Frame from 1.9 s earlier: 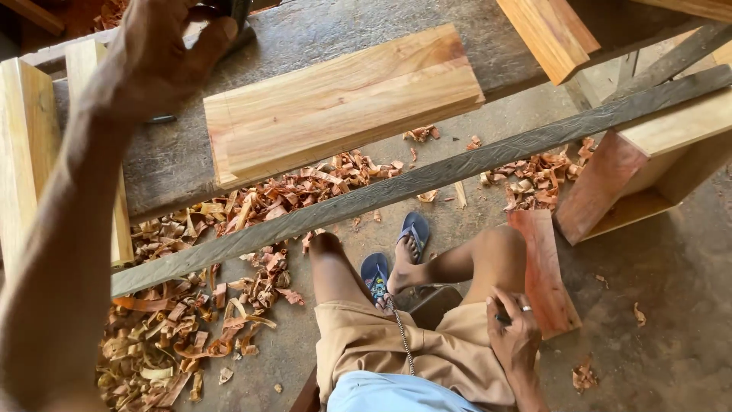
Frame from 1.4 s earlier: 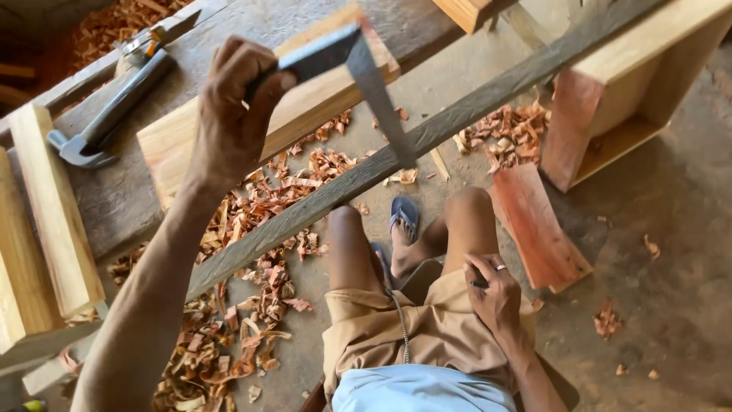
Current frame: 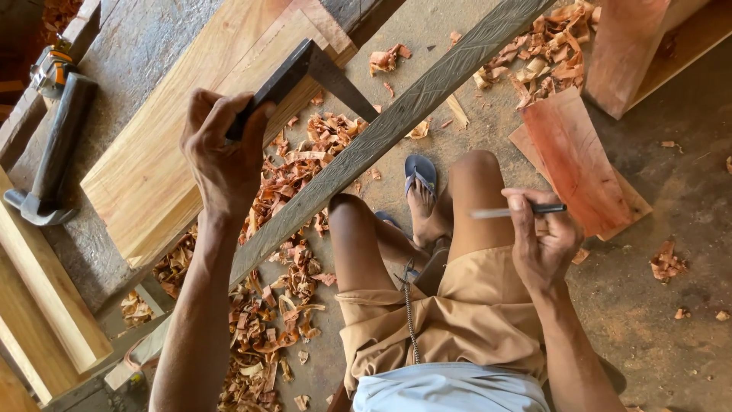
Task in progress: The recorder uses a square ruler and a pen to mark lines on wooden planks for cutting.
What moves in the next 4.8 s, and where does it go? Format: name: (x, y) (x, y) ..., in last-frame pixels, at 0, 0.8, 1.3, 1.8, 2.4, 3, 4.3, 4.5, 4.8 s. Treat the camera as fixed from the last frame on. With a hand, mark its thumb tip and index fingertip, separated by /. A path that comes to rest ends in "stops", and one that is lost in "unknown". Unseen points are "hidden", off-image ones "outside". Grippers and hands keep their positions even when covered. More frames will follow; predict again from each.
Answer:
black metal try square: (293, 69) (288, 71) (286, 71) (282, 80) (273, 89) (273, 88) (264, 96) stops
clear pen with black cap: (517, 211) (394, 99) (390, 110) (428, 142) (427, 151) (415, 147) (423, 157) (420, 154) (414, 151)
left hand: (270, 107)/(253, 98) (265, 108)/(248, 99) (262, 105)/(247, 102) (258, 115)/(245, 109) (250, 124)/(234, 115) (252, 126)/(234, 115) (238, 129)/(229, 130) (241, 128)/(227, 127) (245, 127)/(230, 125)
right hand: (516, 199)/(512, 191) (414, 122)/(412, 106) (409, 128)/(402, 111) (438, 156)/(438, 142) (437, 166)/(435, 151) (429, 165)/(428, 150) (433, 169)/(439, 165) (430, 168)/(434, 156) (426, 166)/(425, 153)

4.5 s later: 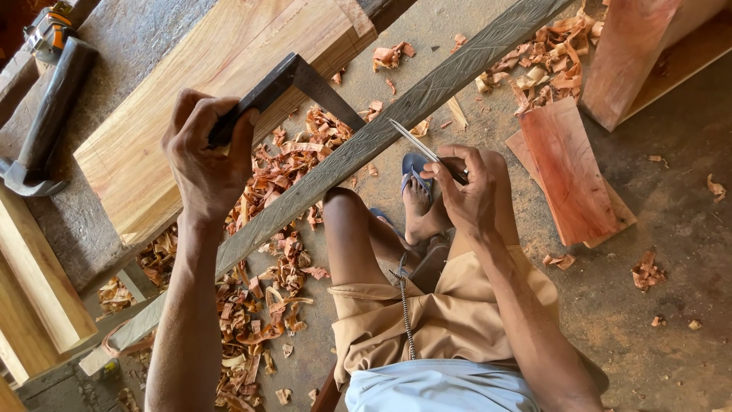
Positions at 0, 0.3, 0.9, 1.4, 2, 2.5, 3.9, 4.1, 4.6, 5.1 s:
black metal try square: (278, 80) (280, 80) (281, 82) (281, 81) (280, 88) (260, 105) (261, 105) (263, 102) (261, 105) (251, 107)
clear pen with black cap: (428, 151) (422, 147) (409, 136) (375, 108) (420, 150) (417, 188) (340, 119) (339, 122) (402, 163) (414, 171)
left hand: (252, 111)/(238, 109) (256, 111)/(241, 107) (257, 112)/(242, 109) (255, 113)/(241, 112) (255, 117)/(244, 119) (235, 134)/(225, 135) (236, 136)/(224, 133) (234, 136)/(223, 133) (234, 135)/(225, 131) (225, 138)/(214, 136)
right hand: (437, 165)/(441, 154) (433, 163)/(433, 150) (423, 156)/(422, 142) (394, 131)/(390, 119) (428, 162)/(431, 144) (425, 193)/(425, 182) (361, 145)/(364, 132) (360, 148)/(363, 136) (415, 175)/(414, 171) (424, 188)/(424, 180)

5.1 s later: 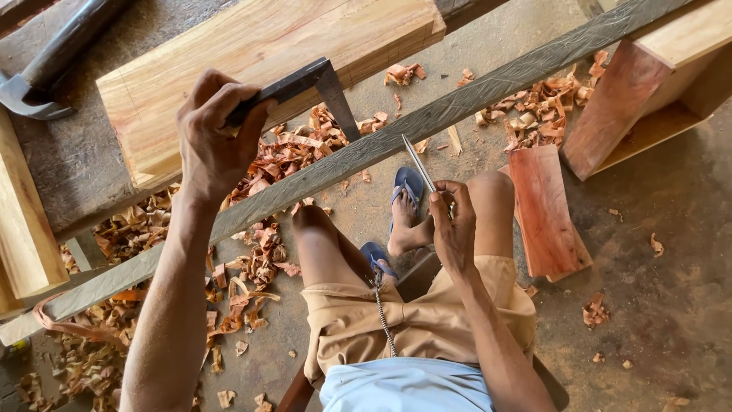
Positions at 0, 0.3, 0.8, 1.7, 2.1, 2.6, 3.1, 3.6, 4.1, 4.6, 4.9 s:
black metal try square: (307, 79) (308, 80) (310, 79) (308, 78) (302, 88) (293, 92) (290, 90) (290, 89) (288, 92) (284, 96) (281, 94)
clear pen with black cap: (427, 179) (420, 171) (408, 156) (380, 135) (415, 174) (411, 174) (387, 147) (359, 125) (393, 163) (401, 177) (393, 165)
left hand: (274, 101)/(263, 97) (275, 103)/(264, 97) (276, 103)/(264, 94) (274, 103)/(265, 95) (268, 108)/(261, 103) (258, 114)/(250, 108) (256, 113)/(247, 108) (255, 112)/(246, 109) (255, 117)/(246, 112) (251, 119)/(244, 113) (248, 118)/(241, 114)
right hand: (433, 195)/(433, 189) (429, 191)/(428, 183) (417, 180)/(417, 168) (393, 154)/(392, 145) (424, 188)/(427, 181) (414, 193)/(418, 182) (395, 172)/(395, 158) (370, 147)/(370, 129) (402, 179)/(403, 172) (408, 193)/(411, 184) (399, 186)/(401, 177)

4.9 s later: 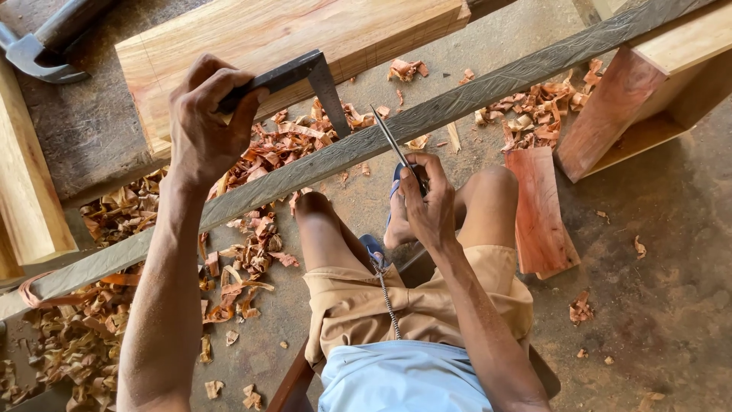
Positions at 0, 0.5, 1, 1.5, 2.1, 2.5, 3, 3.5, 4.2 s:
black metal try square: (299, 69) (299, 68) (299, 71) (303, 69) (257, 95) stops
clear pen with black cap: (398, 150) (386, 133) (376, 121) (383, 157) (378, 176) (371, 176) (359, 161) (335, 132) (329, 125)
left hand: (264, 89)/(257, 85) (264, 87)/(255, 84) (263, 90)/(254, 85) (265, 87)/(258, 83) (223, 116)/(215, 109) (231, 114)/(220, 105) stops
right hand: (403, 170)/(405, 163) (391, 155)/(394, 146) (381, 141)/(383, 131) (390, 167)/(391, 164) (386, 191)/(386, 180) (377, 192)/(380, 182) (365, 180)/(367, 171) (343, 155)/(344, 140) (340, 151)/(341, 137)

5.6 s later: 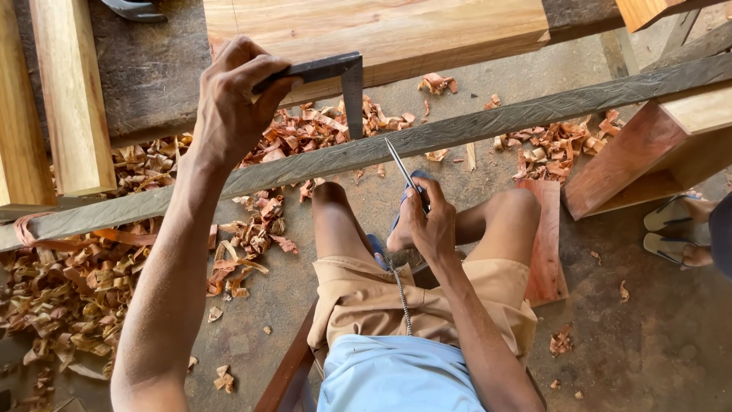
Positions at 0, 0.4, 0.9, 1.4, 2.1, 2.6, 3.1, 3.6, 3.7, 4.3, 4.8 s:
black metal try square: (335, 66) (340, 65) (338, 66) (338, 64) (396, 191) (414, 199) (432, 207) (492, 99) (473, 62) (393, 28) (397, 24)
clear pen with black cap: (407, 176) (409, 170) (400, 127) (391, 143) (449, 221) (427, 192) (386, 136) outside (307, 97) (344, 191) (355, 191)
left hand: (299, 79)/(291, 68) (300, 81)/(292, 68) (300, 81)/(291, 67) (299, 79)/(292, 64) (401, 274)/(416, 248) unknown
right hand: (413, 192)/(415, 180) (412, 187)/(414, 174) (402, 151)/(405, 138) (396, 160)/(394, 153) (439, 228)/(426, 229) unknown

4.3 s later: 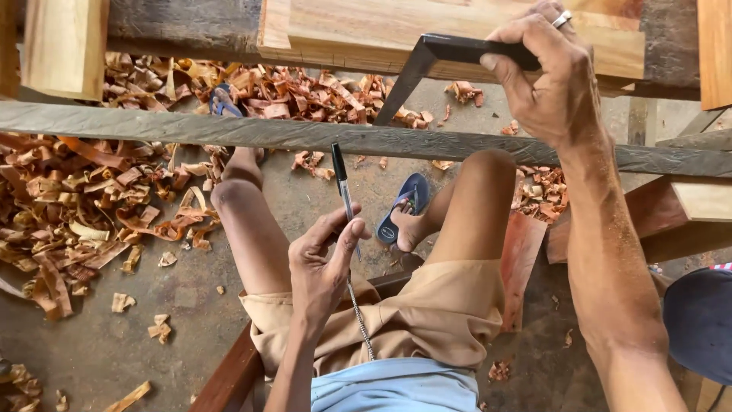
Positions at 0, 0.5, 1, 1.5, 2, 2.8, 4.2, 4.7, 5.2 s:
black metal try square: (455, 49) (460, 45) (455, 43) (454, 43) (453, 41) (449, 42) (446, 40) stops
clear pen with black cap: (347, 200) (356, 200) (353, 160) (338, 198) (354, 188) (364, 157) (365, 142) stops
left hand: (359, 225)/(357, 204) (366, 224)/(361, 205) (366, 189)/(361, 171) (349, 183)/(339, 162) (367, 180)/(368, 160) (369, 174)/(358, 162) (367, 160)/(359, 137) stops
right hand: (486, 56)/(500, 52) (513, 59)/(519, 46) (510, 65)/(519, 46) (513, 66)/(517, 44) (510, 66)/(518, 46) (503, 66)/(514, 47) (497, 61)/(508, 33) (494, 60)/(512, 42) (490, 58)/(512, 40)

